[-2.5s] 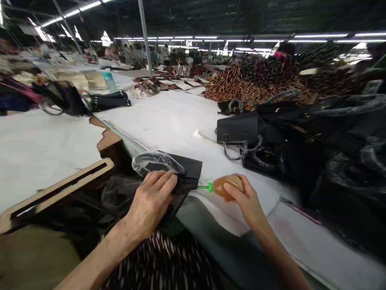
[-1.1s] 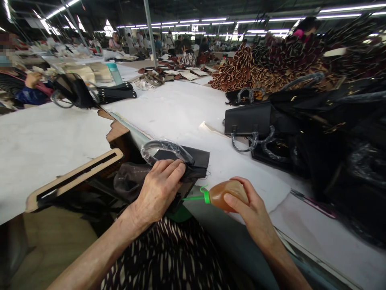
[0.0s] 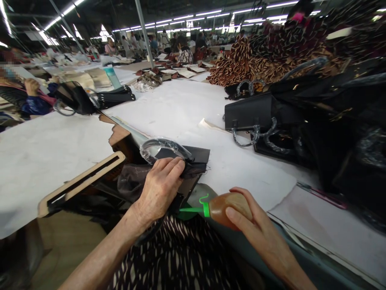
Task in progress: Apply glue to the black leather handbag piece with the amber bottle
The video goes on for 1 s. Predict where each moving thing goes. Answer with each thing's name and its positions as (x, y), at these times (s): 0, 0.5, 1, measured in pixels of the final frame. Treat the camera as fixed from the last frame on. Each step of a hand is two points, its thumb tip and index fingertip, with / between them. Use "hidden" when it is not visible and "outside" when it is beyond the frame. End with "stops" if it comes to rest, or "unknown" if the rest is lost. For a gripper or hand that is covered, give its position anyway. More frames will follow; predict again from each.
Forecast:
right hand: (229, 205)/(230, 193) (236, 204)/(229, 207) (236, 207)/(230, 207)

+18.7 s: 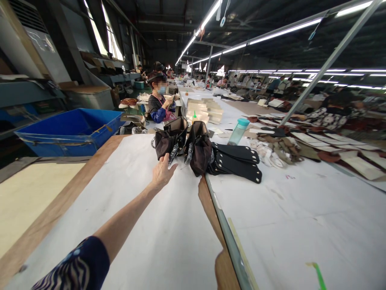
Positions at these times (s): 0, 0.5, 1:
black leather handbag piece with wrapped handles: (171, 141) (170, 142) (172, 160)
left hand: (176, 164)/(169, 154) (176, 166)/(169, 155) (210, 200)/(206, 184)

